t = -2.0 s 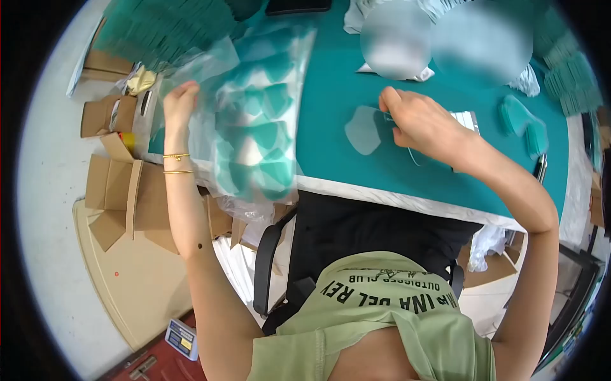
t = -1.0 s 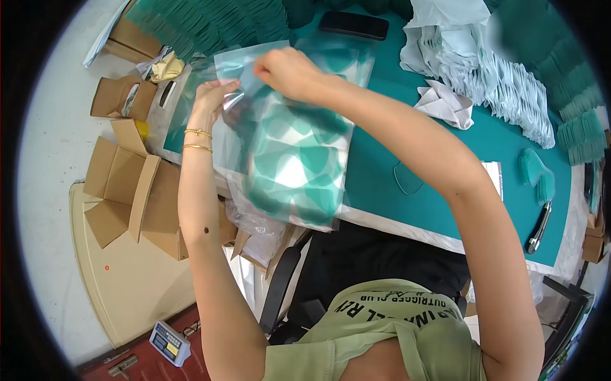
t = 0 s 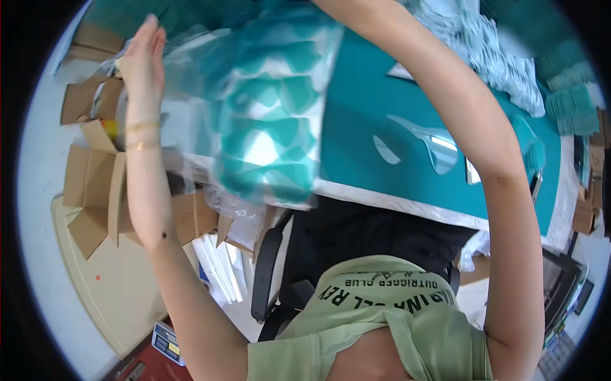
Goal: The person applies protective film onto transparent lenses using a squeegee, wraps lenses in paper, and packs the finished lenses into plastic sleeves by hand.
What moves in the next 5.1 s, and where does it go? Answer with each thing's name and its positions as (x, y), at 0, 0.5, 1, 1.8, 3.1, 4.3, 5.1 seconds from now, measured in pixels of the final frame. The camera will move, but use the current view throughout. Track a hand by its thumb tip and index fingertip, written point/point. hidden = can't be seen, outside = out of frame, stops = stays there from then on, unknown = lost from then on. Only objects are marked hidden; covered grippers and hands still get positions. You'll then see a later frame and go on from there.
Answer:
tinted protective film: (262, 70) (368, 139) (446, 208) (430, 134) (423, 134) hidden (419, 133)
silver squeegee with grey edges: (473, 171) (473, 171) (473, 171) (473, 171) (473, 171) (496, 139) (511, 146)
left hand: (146, 29)/(147, 27) (376, 129)/(376, 120) (401, 199)/(399, 193) (384, 137)/(383, 133) (383, 126)/(375, 114) unknown
right hand: outside (490, 151)/(503, 104) (476, 211)/(477, 207) (465, 155)/(461, 159) (459, 149)/(455, 155) (474, 149)/(486, 146) (473, 138)/(482, 142)

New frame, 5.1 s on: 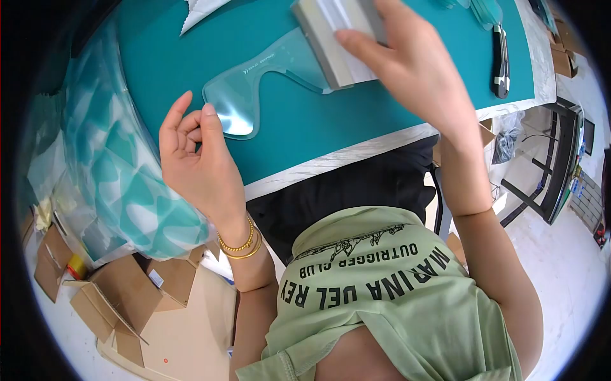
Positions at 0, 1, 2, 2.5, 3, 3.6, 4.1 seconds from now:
tinted protective film: (264, 69) (251, 71) (253, 67) hidden hidden (241, 91) (231, 110)
silver squeegee with grey edges: (342, 40) (294, 32) (305, 17) (313, 26) (304, 35) (263, 35) (234, 53)
left hand: (207, 106)/(192, 96) (200, 110)/(183, 100) (198, 101)/(175, 87) unknown
right hand: (350, 23)/(377, 18) (295, 17)/(321, 7) (306, 1)/outside (314, 21)/(327, 8) (319, 30)/(326, 6) (271, 33)/(286, 11) (241, 51)/(256, 29)

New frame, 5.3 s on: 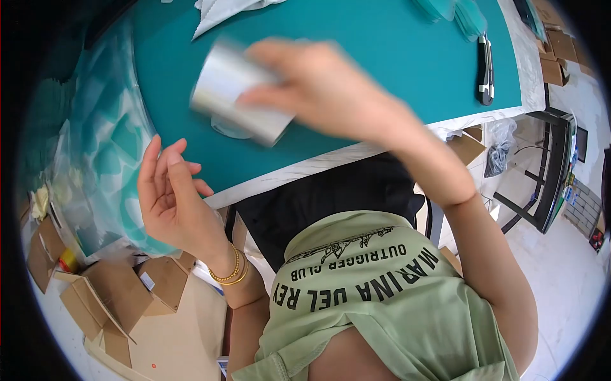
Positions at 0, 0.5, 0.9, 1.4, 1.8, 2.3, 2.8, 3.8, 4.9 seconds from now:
clear visor lens with logo: (229, 130) (262, 79) (303, 43) (457, 2) outside stops
tinted protective film: (229, 130) (262, 79) (301, 44) (454, 2) stops
silver squeegee with grey edges: (243, 93) (374, 55) stops
clear visor lens with logo: hidden hidden hidden hidden hidden outside outside (261, 70) (261, 70)
clear plastic backing sheet: hidden hidden hidden hidden hidden hidden (66, 166) (102, 209) (86, 162)
left hand: (171, 153)/(158, 137) (159, 155)/(146, 135) (135, 136)/(123, 107) unknown
right hand: (259, 90)/(267, 66) (295, 79)/(285, 52) (362, 36)/(351, 10) (470, 4)/outside unknown

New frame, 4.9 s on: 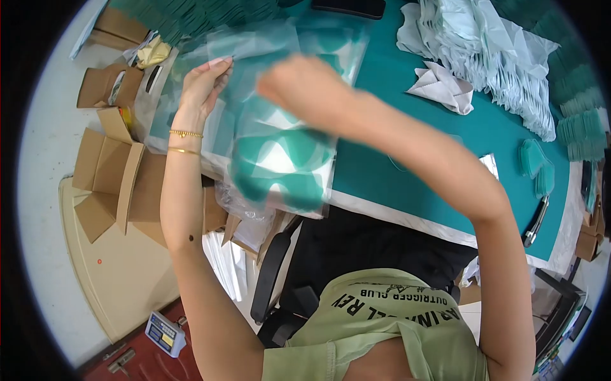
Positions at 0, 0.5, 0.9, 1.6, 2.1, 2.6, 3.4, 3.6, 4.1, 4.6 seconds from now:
tinted protective film: hidden (285, 83) (340, 109) (469, 197) (459, 201) (444, 150) (438, 146) stops
clear plastic backing sheet: (239, 76) (227, 87) (204, 81) (204, 81) hidden hidden hidden hidden hidden hidden
left hand: (228, 61)/(231, 60) (237, 57)/(244, 48) (248, 77)/(231, 59) (424, 193)/(425, 178) (423, 219)/(426, 200) (403, 148)/(399, 141) (402, 137)/(392, 124) (403, 137)/(392, 123) unknown
right hand: (270, 102)/(275, 94) (249, 43)/(255, 39) outside (494, 195)/(504, 150) (488, 205)/(486, 205) (476, 170)/(473, 175) (471, 160)/(469, 167) stops

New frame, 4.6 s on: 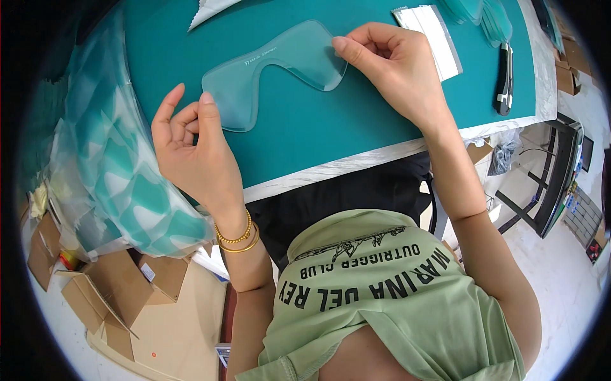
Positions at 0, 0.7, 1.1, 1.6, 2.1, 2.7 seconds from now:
silver squeegee with grey edges: (432, 40) (432, 40) (432, 40) (418, 46) (382, 42) (336, 37)
left hand: (206, 95)/(185, 88) (209, 95)/(187, 87) (209, 95)/(188, 87) (209, 96)/(187, 87) (209, 97)/(186, 88) (216, 49)/(185, 28)
right hand: (341, 44)/(349, 54) (338, 50)/(350, 55) (348, 48)/(372, 51) (414, 40)/(429, 43) (380, 44)/(409, 44) (346, 36)/(373, 39)

